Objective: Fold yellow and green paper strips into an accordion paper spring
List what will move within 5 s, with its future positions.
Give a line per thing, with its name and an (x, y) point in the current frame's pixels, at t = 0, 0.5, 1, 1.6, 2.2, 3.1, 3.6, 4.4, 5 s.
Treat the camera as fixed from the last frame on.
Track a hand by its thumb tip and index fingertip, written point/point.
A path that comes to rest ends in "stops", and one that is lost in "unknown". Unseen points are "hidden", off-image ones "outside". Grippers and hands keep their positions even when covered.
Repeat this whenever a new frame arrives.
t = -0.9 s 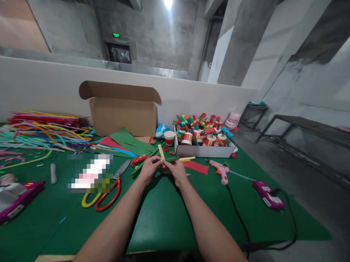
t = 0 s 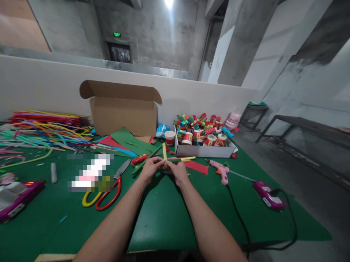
yellow and green folded paper strips: (165, 162) (164, 162) (164, 161) (169, 171) (161, 162) (165, 161) (164, 163) (165, 161) (166, 160)
left hand: (167, 160)/(165, 163) (167, 159)/(163, 162) (166, 158)/(163, 161) (172, 169)/(169, 170) (162, 155)/(160, 156) (167, 160)/(166, 161) (165, 159)/(163, 160) (168, 162)/(165, 161) (167, 162)/(166, 160)
right hand: (165, 160)/(167, 160) (163, 162)/(164, 162) (165, 158)/(166, 160) (173, 156)/(174, 156) (160, 163)/(162, 161) (164, 159)/(166, 159) (168, 159)/(169, 160) (165, 160)/(167, 159) (167, 158)/(168, 158)

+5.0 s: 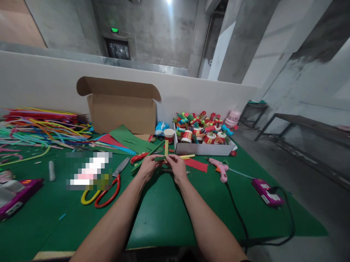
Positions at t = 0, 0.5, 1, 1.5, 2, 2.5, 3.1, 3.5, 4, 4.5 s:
left hand: (166, 160)/(165, 158) (165, 157)/(162, 160) (166, 157)/(162, 160) (166, 156)/(164, 157) (166, 157)/(164, 158) (155, 149)/(153, 152) (167, 157)/(164, 157) stops
right hand: (166, 156)/(167, 155) (163, 158)/(166, 158) (162, 159)/(165, 159) (165, 156)/(166, 158) (164, 157)/(164, 159) (158, 165)/(161, 164) (164, 158)/(165, 159) (165, 158)/(167, 158) stops

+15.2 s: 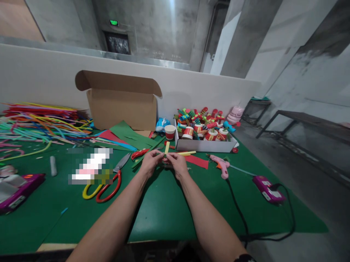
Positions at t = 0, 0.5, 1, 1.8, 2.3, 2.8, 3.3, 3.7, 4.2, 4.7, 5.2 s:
left hand: (166, 154)/(163, 155) (164, 150)/(163, 153) (166, 153)/(164, 157) (158, 147)/(158, 150) (167, 154)/(165, 155) stops

